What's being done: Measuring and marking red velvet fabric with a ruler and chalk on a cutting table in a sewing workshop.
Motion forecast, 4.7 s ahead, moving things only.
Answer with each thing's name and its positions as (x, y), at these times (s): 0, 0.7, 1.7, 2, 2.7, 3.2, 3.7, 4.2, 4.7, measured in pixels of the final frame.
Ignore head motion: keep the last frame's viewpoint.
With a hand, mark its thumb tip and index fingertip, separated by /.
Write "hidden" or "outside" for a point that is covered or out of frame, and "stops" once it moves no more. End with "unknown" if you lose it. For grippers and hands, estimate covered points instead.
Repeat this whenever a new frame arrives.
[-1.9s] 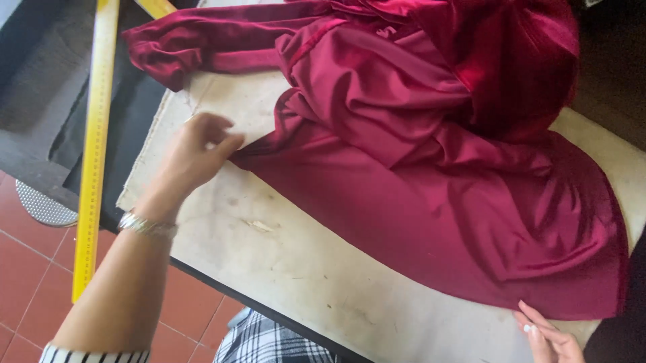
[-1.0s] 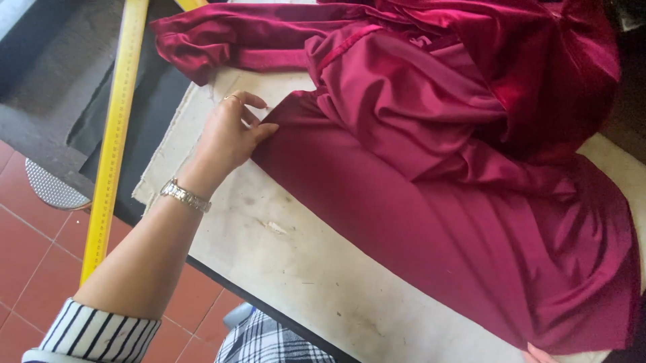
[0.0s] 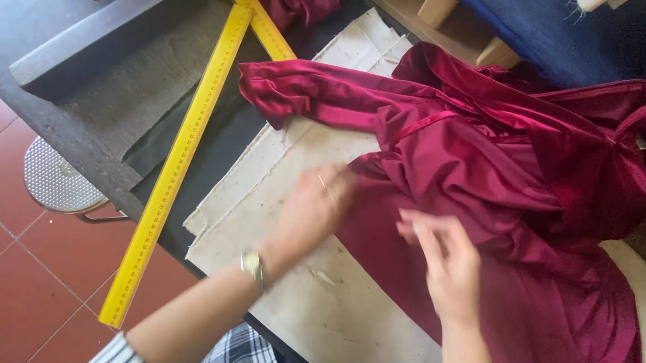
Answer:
red velvet garment: (485, 202) (475, 186) (478, 179) stops
long yellow ruler: (180, 156) (180, 156) (180, 156) (180, 156) (180, 156) (180, 156) (187, 144) (147, 147) (186, 278)
small white tailor's chalk: (415, 228) (411, 138) (391, 149) (403, 157) (390, 198) (419, 204) (404, 200) (411, 203) (396, 192)
left hand: (348, 199)/(354, 178) (327, 198)/(323, 190) (372, 271)/(372, 215) (274, 194)/(284, 168) (317, 196)/(306, 187) (267, 167)/(264, 153) (197, 116)/(174, 102) (162, 122)/(151, 111) (247, 243)/(253, 212)
right hand: (421, 226)/(412, 224) (410, 140)/(413, 139) (394, 150)/(392, 150) (406, 155)/(403, 157) (395, 196)/(393, 197) (421, 204)/(421, 204) (408, 199)/(409, 195) (409, 203)/(415, 192) (398, 191)/(398, 187)

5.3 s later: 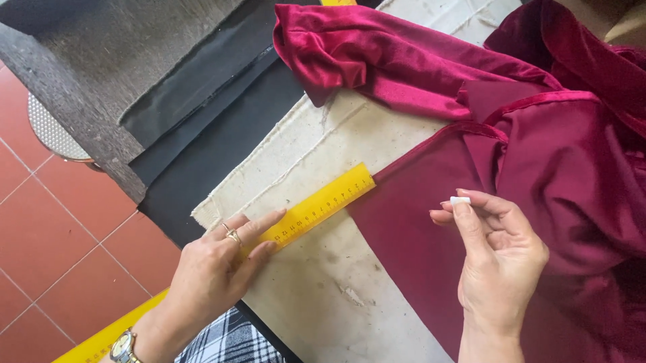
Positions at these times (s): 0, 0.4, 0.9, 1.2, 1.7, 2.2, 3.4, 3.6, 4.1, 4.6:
long yellow ruler: (197, 285) (199, 283) (200, 283) (201, 283) (203, 281) (206, 279) (199, 282) (196, 283) (223, 316) (225, 317)
small white tailor's chalk: (460, 201) (433, 200) (398, 197) (399, 200) (382, 191) (380, 188) (376, 181) (378, 190) (447, 233) (436, 218)
left hand: (269, 247)/(280, 210) (269, 246)/(279, 210) (269, 246)/(280, 211) (270, 246)/(281, 212) (271, 245)/(281, 212) (270, 246)/(281, 212) (264, 248)/(273, 215) (263, 247)/(272, 213) (281, 279)/(292, 246) (288, 278)/(297, 241)
right hand: (459, 200)/(464, 195) (432, 201)/(437, 197) (402, 200)/(401, 198) (403, 203)/(405, 200) (387, 193)/(389, 197) (385, 191)/(386, 199) (381, 182)/(383, 192) (384, 195)/(389, 203) (452, 234)/(450, 224) (434, 221)/(440, 215)

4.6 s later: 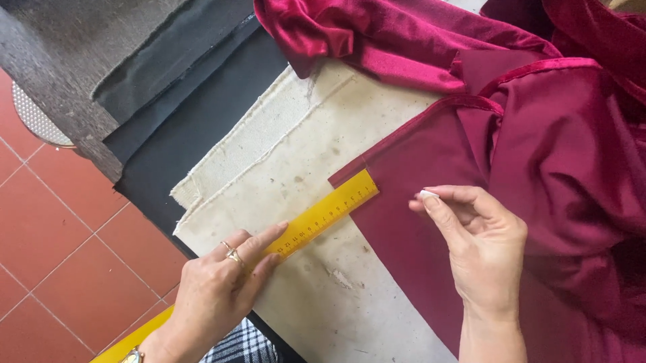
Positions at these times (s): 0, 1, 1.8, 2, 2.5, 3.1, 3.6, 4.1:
long yellow ruler: (202, 297) (206, 297) (208, 299) (223, 321) (226, 323) (229, 323) (230, 321) (225, 344)
small white tailor's chalk: (427, 195) (389, 194) (422, 219) (426, 221) (408, 222) (406, 223) (404, 223) (465, 273)
left hand: (273, 260)/(282, 222) (275, 258)/(283, 220) (275, 264)/(283, 227) (287, 281)/(296, 247) (292, 284)/(301, 248) (293, 284)/(302, 247) (293, 283)/(302, 247) (294, 292)/(298, 256)
right hand: (425, 198)/(430, 192) (392, 194)/(392, 195) (424, 219)/(425, 219) (427, 223)/(430, 219) (409, 224)/(412, 221) (409, 224)/(411, 225) (412, 226)/(410, 230) (471, 271)/(465, 268)

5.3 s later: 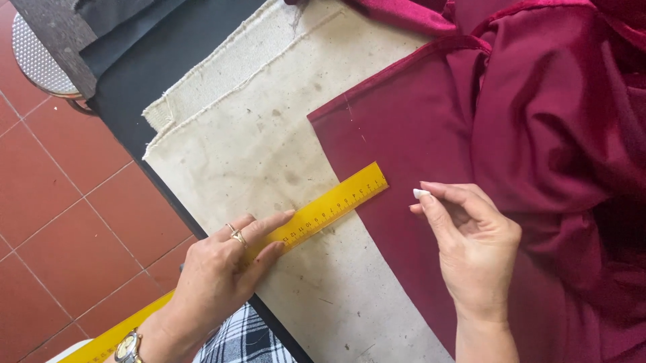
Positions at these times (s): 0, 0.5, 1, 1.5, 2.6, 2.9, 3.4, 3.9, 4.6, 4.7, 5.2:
long yellow ruler: (204, 284) (209, 282) (209, 281) (219, 300) (227, 309) (227, 307) (227, 307) (239, 340) (245, 338) stops
small white tailor's chalk: (421, 194) (397, 193) (393, 189) (440, 214) (413, 219) (411, 218) (413, 226) (446, 248) (425, 245) stops
left hand: (281, 247)/(291, 213) (277, 245)/(290, 213) (278, 246)/(289, 212) (288, 266)/(297, 233) (292, 272)/(304, 239) (292, 270)/(304, 238) (293, 271)/(303, 240) (306, 300)/(316, 267) stops
right hand: (420, 196)/(424, 187) (399, 192)/(398, 190) (397, 188)/(393, 186) (441, 216)/(442, 209) (416, 218)/(416, 218) (416, 218)/(414, 218) (422, 227)/(415, 226) (448, 250)/(451, 247) (430, 246)/(431, 245) stops

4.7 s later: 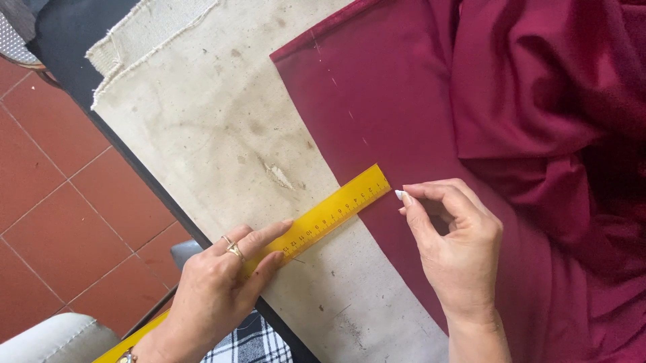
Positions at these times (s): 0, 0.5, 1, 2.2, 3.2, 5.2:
long yellow ruler: (205, 295) (205, 294) (205, 300) (239, 332) (233, 334) (48, 144)
small white tailor's chalk: (400, 195) (398, 193) (426, 224) (457, 246) (462, 235) (359, 351)
left hand: (278, 256)/(287, 221) (277, 257)/(286, 221) (277, 262)/(286, 228) (299, 292)/(308, 259) (298, 290)/(307, 255) outside
right hand: (405, 195)/(406, 193) (405, 194)/(403, 194) (432, 225)/(431, 224) (460, 250)/(462, 251) (462, 237)/(462, 228) (374, 344)/(369, 346)

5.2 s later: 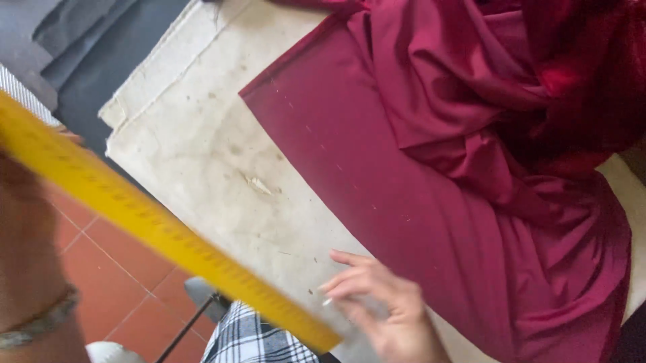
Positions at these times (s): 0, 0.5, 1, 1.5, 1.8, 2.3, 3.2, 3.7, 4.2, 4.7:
long yellow ruler: (86, 182) (170, 121) (201, 87) (229, 81) (233, 82) stops
small white tailor's chalk: (328, 302) (317, 245) (398, 203) (442, 211) (411, 211) (389, 209) (402, 208) (382, 207) (378, 206) (366, 193)
left hand: outside/(25, 103) (130, 90)/(132, 96) (218, 104)/(223, 111) (234, 85)/(233, 84) (239, 82)/(236, 82) (242, 81)/(237, 80) (240, 82)/(238, 80) (243, 81)/(240, 80) (244, 83)/(239, 81) (246, 86)/(239, 82)
right hand: (338, 295)/(335, 297) (325, 249)/(322, 247) (402, 208)/(404, 206) (438, 215)/(444, 203) (412, 212)/(414, 203) (393, 211)/(393, 203) (406, 212)/(406, 202) (387, 213)/(383, 208) (384, 215)/(380, 209) (370, 203)/(367, 197)

